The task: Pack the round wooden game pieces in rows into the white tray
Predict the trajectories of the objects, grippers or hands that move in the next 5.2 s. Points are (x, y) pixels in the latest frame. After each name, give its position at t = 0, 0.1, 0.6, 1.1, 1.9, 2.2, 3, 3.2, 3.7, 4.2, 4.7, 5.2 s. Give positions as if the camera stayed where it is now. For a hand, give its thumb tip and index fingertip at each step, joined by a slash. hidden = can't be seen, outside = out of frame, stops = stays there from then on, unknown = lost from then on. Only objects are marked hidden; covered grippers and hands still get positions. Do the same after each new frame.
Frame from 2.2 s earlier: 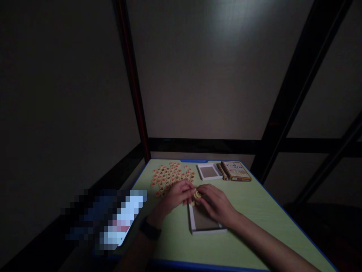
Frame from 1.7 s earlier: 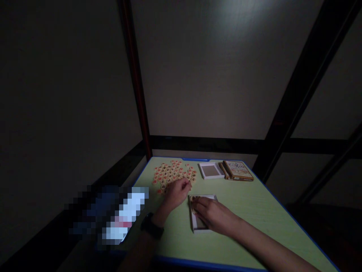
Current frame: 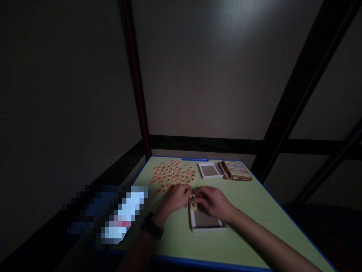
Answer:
round wooden game piece: hidden hidden (189, 172) (185, 178) (205, 204) (203, 206) stops
left hand: (190, 190)/(191, 200) (190, 191)/(191, 200) (185, 186)/(187, 184) (177, 184)/(179, 181) (187, 187)/(190, 189) (187, 188)/(190, 191) (192, 193)/(191, 198) stops
right hand: (196, 199)/(194, 196) (199, 187)/(195, 187) (194, 177)/(191, 177) (189, 182)/(186, 182) (209, 206)/(203, 204) (208, 211)/(202, 209) (206, 210)/(205, 208) (202, 210)/(204, 207) (203, 211)/(204, 206) (200, 211)/(199, 204) (203, 212)/(200, 204) (206, 210)/(202, 206)

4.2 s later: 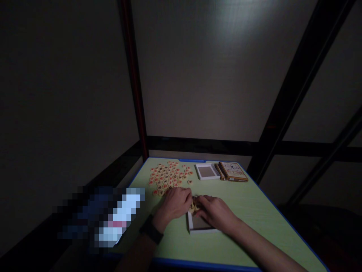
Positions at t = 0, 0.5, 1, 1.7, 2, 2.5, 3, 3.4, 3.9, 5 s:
round wooden game piece: hidden hidden hidden hidden hidden (190, 180) (190, 180) (195, 181) (196, 181) (190, 215)
left hand: (190, 195)/(189, 201) (190, 195)/(189, 201) (189, 195)/(189, 201) (191, 212)/(192, 200) (193, 208)/(191, 196) (166, 182)/(168, 179) (162, 179)/(163, 180) (166, 183)/(166, 180) stops
right hand: (197, 213)/(196, 205) (200, 213)/(197, 205) (203, 212)/(199, 207) (205, 212)/(199, 208) (205, 213)/(199, 206) (200, 188)/(191, 186) (194, 183)/(189, 183) (199, 183)/(193, 183) (198, 185)/(192, 182) (194, 220)/(189, 214)

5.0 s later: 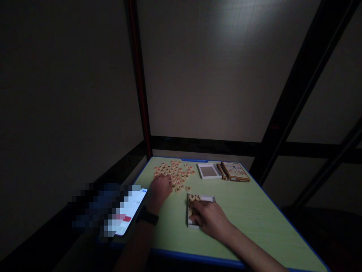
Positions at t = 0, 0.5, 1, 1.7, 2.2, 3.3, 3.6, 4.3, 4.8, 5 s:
round wooden game piece: hidden (167, 173) (194, 199) (193, 212) stops
left hand: (168, 182)/(169, 181) (171, 175)/(172, 173) (194, 200)/(195, 186) (191, 183)/(184, 191) (187, 195)/(185, 200) (168, 177)/(167, 178) (165, 181)/(165, 180) (173, 182)/(173, 179) (175, 183)/(173, 180) (175, 182)/(176, 180)
right hand: (195, 217)/(191, 211) (196, 212)/(193, 210) (194, 203)/(189, 193) (197, 219)/(192, 214) (197, 217)/(190, 213) (208, 186)/(206, 189) (209, 188)/(207, 192) (208, 186)/(206, 188) (198, 183)/(191, 181) (189, 178)/(185, 176)

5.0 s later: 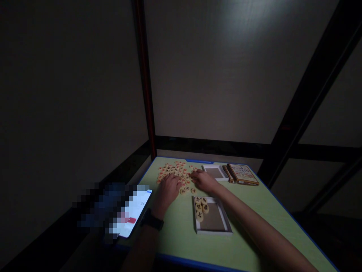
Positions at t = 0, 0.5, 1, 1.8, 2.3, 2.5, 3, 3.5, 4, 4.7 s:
round wooden game piece: (193, 176) (193, 178) (203, 185) (199, 190) (206, 206) hidden hidden hidden hidden hidden
round wooden game piece: hidden (180, 189) (186, 184) (197, 187) (205, 204) (206, 215) stops
left hand: (180, 183)/(181, 181) (182, 195)/(183, 190) (187, 189)/(189, 183) (199, 199)/(200, 183) (189, 189)/(194, 184) (189, 190)/(195, 187) (188, 194)/(196, 193) (188, 194)/(196, 193) (185, 188)/(192, 187) (187, 191)/(189, 186)
right hand: (194, 180)/(190, 178) (196, 181)/(191, 180) (204, 188)/(198, 185) (199, 190)/(194, 186) (207, 206)/(201, 203) (217, 223)/(203, 218) (214, 217)/(205, 212) (209, 223)/(203, 212) (209, 219)/(202, 208) (197, 193)/(192, 190)

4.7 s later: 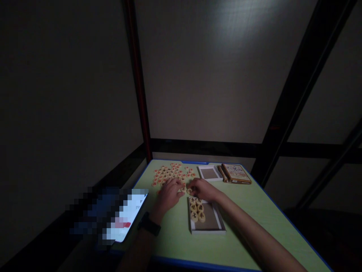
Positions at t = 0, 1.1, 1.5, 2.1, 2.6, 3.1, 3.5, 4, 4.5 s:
round wooden game piece: (180, 190) (182, 184) (182, 184) (182, 184) (183, 186) (187, 190) (187, 191) (187, 192) (189, 187)
right hand: (193, 194)/(187, 191) (198, 191)/(189, 185) (199, 191)/(188, 185) (199, 191)/(188, 184) (198, 191)/(188, 184) (196, 193)/(187, 188) (194, 193)/(186, 189) (194, 194)/(186, 191) (189, 184)/(187, 185)

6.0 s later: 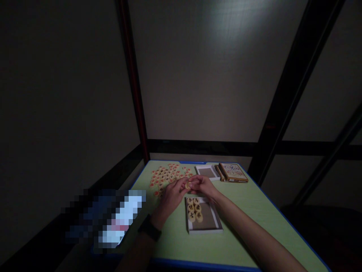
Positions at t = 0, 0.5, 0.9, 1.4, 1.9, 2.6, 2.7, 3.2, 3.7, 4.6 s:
round wooden game piece: (188, 186) (191, 189) (192, 210) (198, 220) (192, 224) stops
left hand: (186, 187)/(188, 180) (190, 192)/(192, 184) (192, 211)/(193, 202) (189, 231)/(188, 221) (190, 235)/(187, 234) (189, 235)/(186, 235) (189, 235)/(187, 234) (189, 234)/(191, 225) (188, 234)/(189, 227) (192, 236)/(197, 223)
right hand: (186, 186)/(189, 182) (190, 190)/(190, 185) (188, 208)/(187, 202) (192, 221)/(201, 216) (198, 223)/(197, 222) (198, 221)/(198, 218) (198, 220)/(198, 218) (197, 220)/(197, 220) (195, 221)/(194, 223) (201, 216)/(199, 215)

